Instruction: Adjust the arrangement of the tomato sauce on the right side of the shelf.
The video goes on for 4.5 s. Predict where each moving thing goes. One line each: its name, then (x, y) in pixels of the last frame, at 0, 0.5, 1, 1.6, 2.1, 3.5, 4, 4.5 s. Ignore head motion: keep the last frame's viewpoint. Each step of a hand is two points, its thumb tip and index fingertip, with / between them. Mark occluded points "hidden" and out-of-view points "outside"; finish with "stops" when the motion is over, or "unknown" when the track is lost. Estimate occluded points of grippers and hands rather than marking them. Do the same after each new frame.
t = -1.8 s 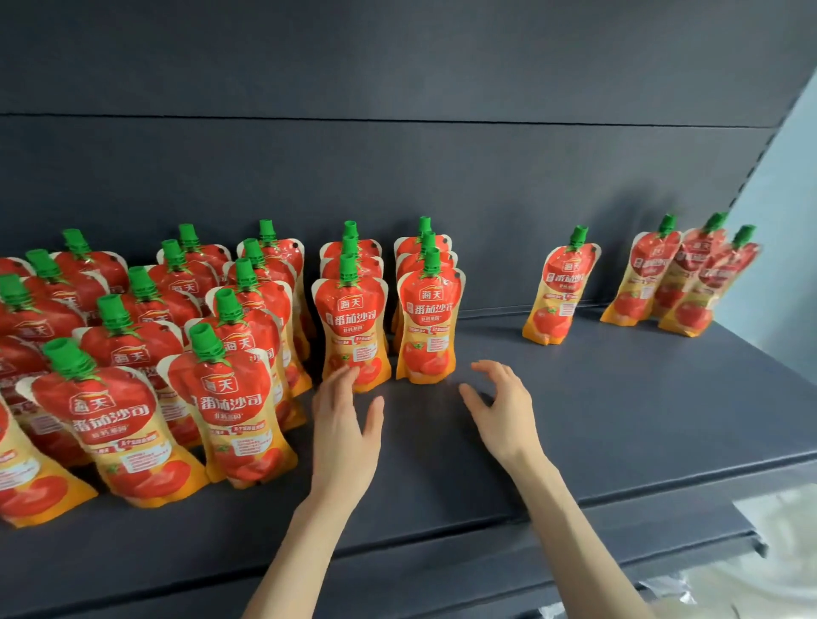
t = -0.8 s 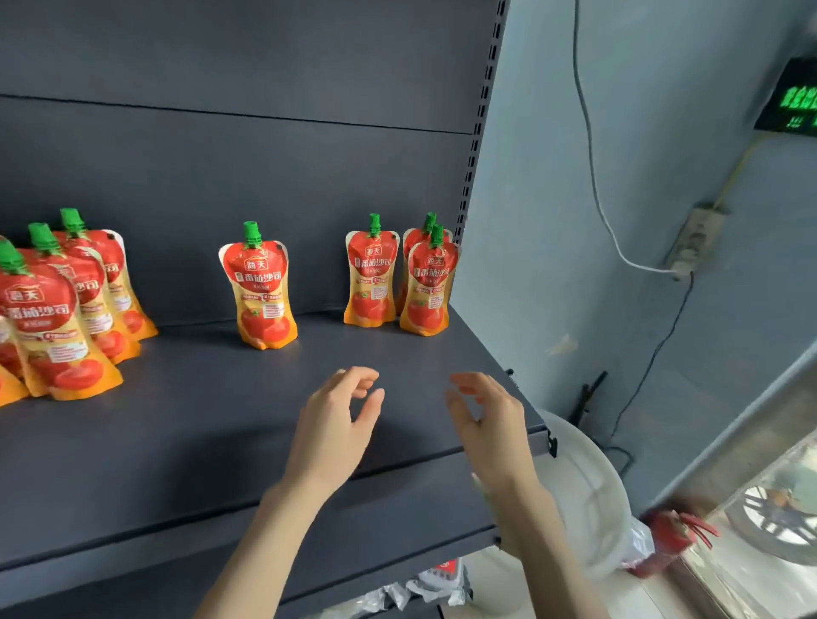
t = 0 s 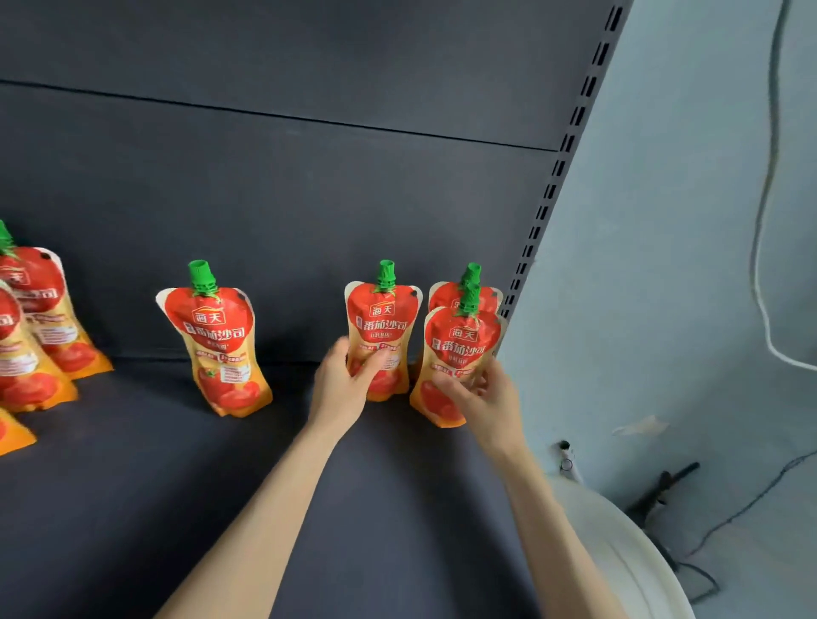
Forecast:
red tomato sauce pouch with green cap: (380, 337) (284, 398) outside outside outside outside outside outside
red tomato sauce pouch with green cap: (456, 361) (383, 390) outside outside outside outside outside outside
left hand: (386, 347)/(371, 342) (290, 410)/(284, 383) outside outside outside outside outside outside
right hand: (432, 373)/(451, 357) (367, 396)/(364, 379) outside outside outside outside outside outside

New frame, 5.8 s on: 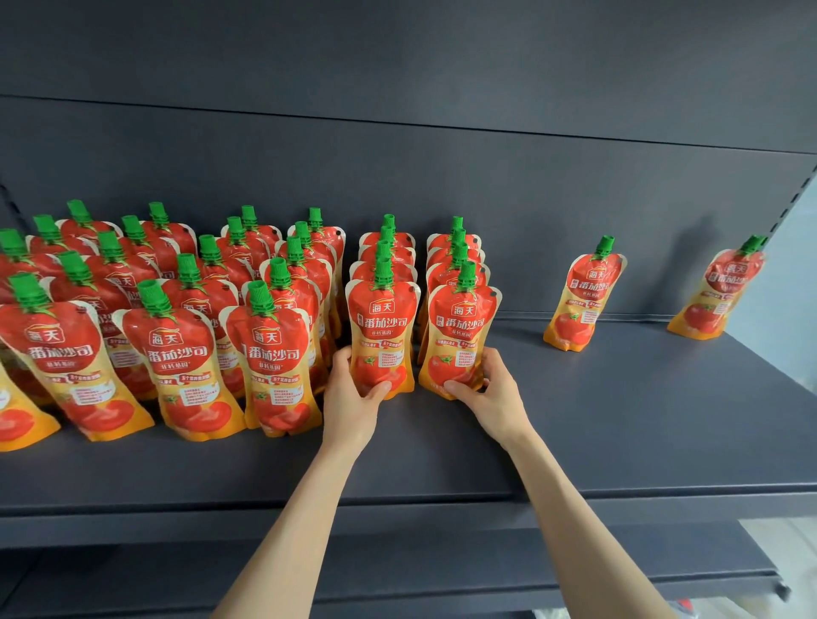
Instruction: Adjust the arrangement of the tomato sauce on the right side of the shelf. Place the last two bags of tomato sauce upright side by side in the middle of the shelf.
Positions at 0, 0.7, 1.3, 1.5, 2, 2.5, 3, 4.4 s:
red tomato sauce pouch with green cap: (382, 334) (381, 334) (380, 294) stops
red tomato sauce pouch with green cap: (457, 337) (457, 337) (461, 297) stops
red tomato sauce pouch with green cap: (585, 299) (585, 299) (585, 299) (585, 299) (585, 299) (585, 299) (609, 311) (391, 381)
red tomato sauce pouch with green cap: (717, 291) (717, 291) (717, 291) (717, 291) (717, 291) (717, 291) (718, 296) (467, 371)
left hand: (390, 375)/(358, 342) (390, 381)/(346, 343) (595, 466)/(594, 441) (750, 544)/(736, 515) (713, 400)/(698, 374) (611, 310)/(546, 288) (632, 319)/(596, 313) (401, 390)/(385, 368)
right hand: (443, 377)/(463, 351) (453, 376)/(477, 350) (672, 479)/(663, 458) outside/(801, 528) (809, 407)/(794, 388) (727, 304)/(743, 287) (708, 301)/(708, 301) (463, 380)/(461, 376)

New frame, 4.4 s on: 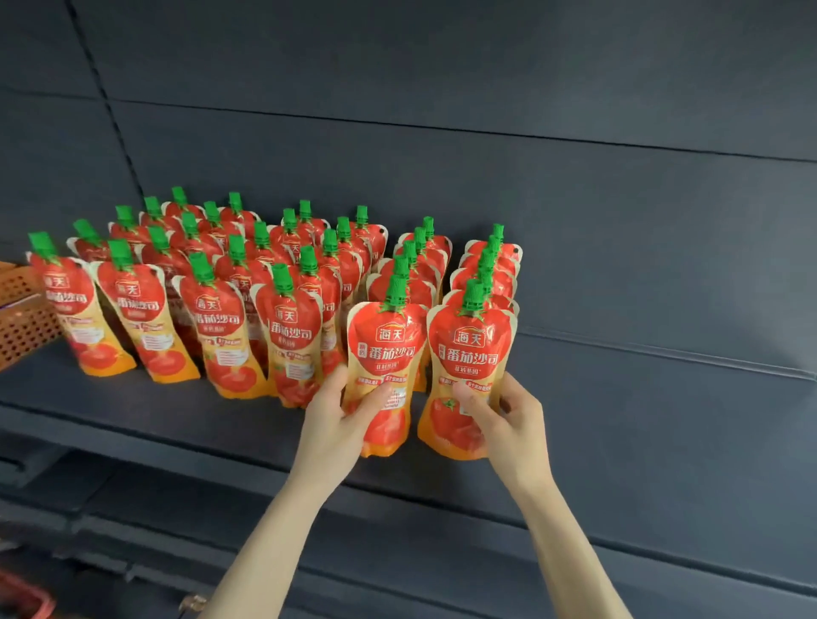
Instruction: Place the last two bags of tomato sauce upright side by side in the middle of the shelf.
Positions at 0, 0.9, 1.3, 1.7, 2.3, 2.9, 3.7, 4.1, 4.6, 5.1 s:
left hand: (390, 383)/(383, 360) (384, 403)/(366, 366) (383, 409)/(360, 367) (385, 407)/(361, 365) (385, 408)/(364, 366) (386, 409)/(360, 364) (383, 407)/(362, 366) (384, 410)/(360, 364) stops
right hand: (457, 385)/(459, 382) (437, 417)/(461, 393) (440, 421)/(466, 401) (443, 420)/(470, 397) (448, 420)/(471, 399) (442, 421)/(475, 395) (441, 422)/(475, 395) (439, 424)/(474, 396) (440, 419)/(475, 392) (441, 424)/(480, 392)

